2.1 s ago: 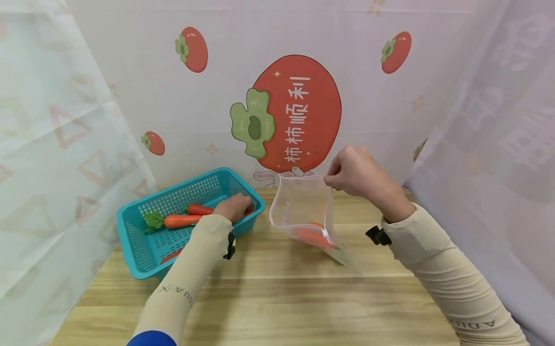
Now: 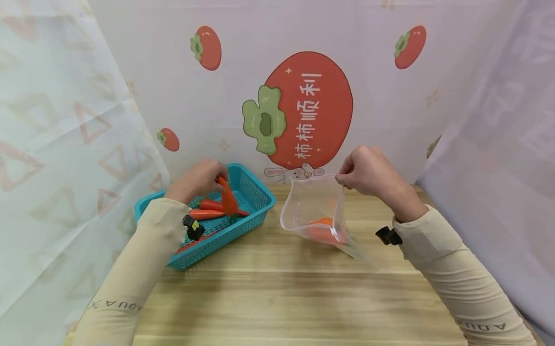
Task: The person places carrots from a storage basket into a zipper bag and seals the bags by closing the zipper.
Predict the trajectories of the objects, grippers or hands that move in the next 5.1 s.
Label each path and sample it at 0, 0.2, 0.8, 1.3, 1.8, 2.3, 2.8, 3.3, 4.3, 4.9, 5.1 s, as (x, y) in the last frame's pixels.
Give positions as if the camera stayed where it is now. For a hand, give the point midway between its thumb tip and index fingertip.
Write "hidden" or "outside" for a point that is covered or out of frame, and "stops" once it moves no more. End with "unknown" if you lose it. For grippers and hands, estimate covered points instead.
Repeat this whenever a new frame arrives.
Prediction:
orange carrot with short green stalks: (229, 198) (231, 193) (237, 181) (239, 176) (238, 172) (255, 173) (274, 185) (284, 195) (296, 207) (304, 211) (306, 213)
left hand: (225, 187) (225, 184) (222, 176) (218, 173) (213, 170) (230, 171) (253, 181) (265, 190) (282, 203) (294, 209) (296, 209)
right hand: (341, 183) (341, 182) (345, 183) (343, 182) (338, 182) (335, 181) (333, 181) (332, 181) (332, 182) (331, 179) (330, 177)

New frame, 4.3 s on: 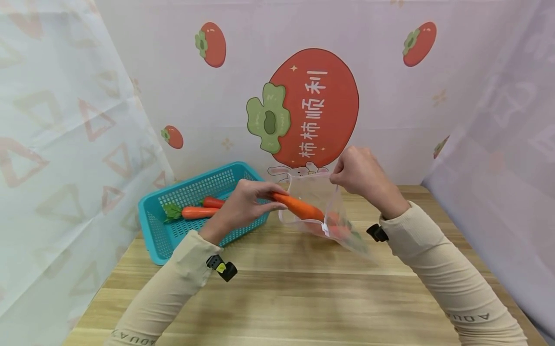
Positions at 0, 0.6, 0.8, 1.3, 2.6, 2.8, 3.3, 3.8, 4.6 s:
orange carrot with short green stalks: (300, 208) (308, 212) (311, 213) (322, 221) stops
red carrot without leaves: (202, 242) (202, 242) (202, 242) (202, 242) (202, 242) (202, 242) hidden hidden (229, 227)
left hand: (286, 203) (298, 210) (300, 209) (284, 203) (228, 225) (225, 226) (228, 226) (229, 224) (232, 213)

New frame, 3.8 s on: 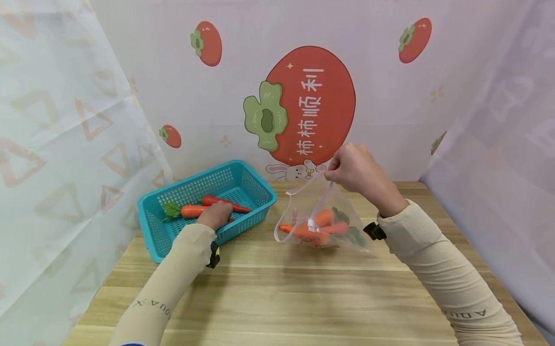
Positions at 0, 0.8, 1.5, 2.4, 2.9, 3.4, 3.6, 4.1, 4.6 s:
red carrot without leaves: hidden (219, 222) (215, 215) (231, 188) (227, 185) (222, 183) (226, 183) (242, 185) (262, 190)
left hand: (227, 223) (230, 211) (220, 202) (219, 183) (210, 181) (204, 180) (204, 179) (219, 181) (240, 186)

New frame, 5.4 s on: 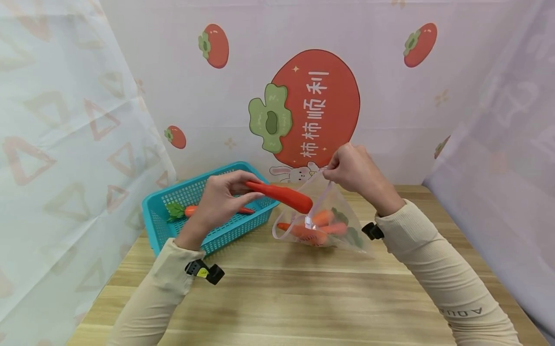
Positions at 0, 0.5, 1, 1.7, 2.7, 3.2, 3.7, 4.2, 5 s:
red carrot without leaves: (282, 195) (287, 201) (291, 211) (328, 220) stops
orange carrot with broad green leaves: (193, 211) (193, 211) (193, 211) (193, 211) (193, 211) (193, 211) (193, 211) (193, 211) (212, 209)
left hand: (262, 190) (272, 198) (275, 207) (277, 211) (229, 189) (208, 191) (196, 202) (188, 208) (190, 217)

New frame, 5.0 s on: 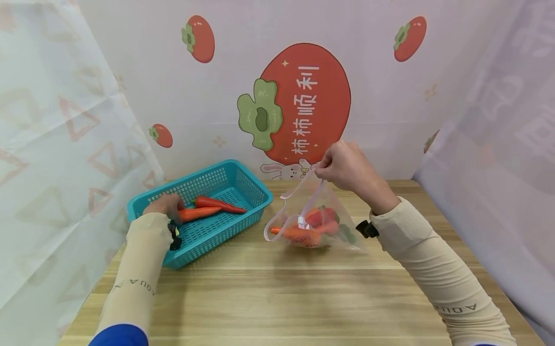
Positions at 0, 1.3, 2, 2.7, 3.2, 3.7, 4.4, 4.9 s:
orange carrot with broad green leaves: (198, 213) (204, 206) (215, 196) (231, 192) (242, 194) (260, 196) (282, 200) (294, 204)
left hand: (179, 219) (190, 209) (198, 198) (213, 195) (223, 198) (242, 200) (264, 201) (278, 206)

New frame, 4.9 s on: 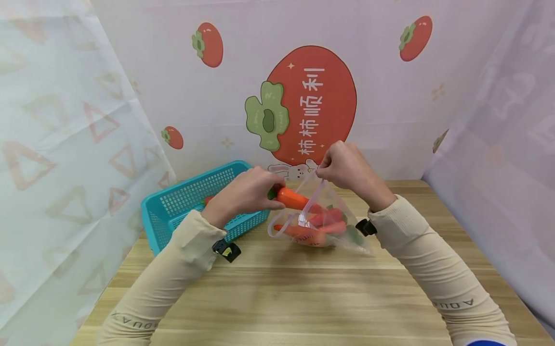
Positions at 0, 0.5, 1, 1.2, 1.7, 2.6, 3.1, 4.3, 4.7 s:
orange carrot with broad green leaves: (298, 202) (314, 212) (318, 217) stops
red carrot without leaves: (209, 200) (209, 200) (209, 200) (209, 200) (209, 200) (209, 200) (209, 200) (234, 201) (234, 200)
left hand: (283, 204) (298, 207) (294, 204) (286, 203) (254, 192) (206, 194) (205, 196) (212, 207) (212, 204)

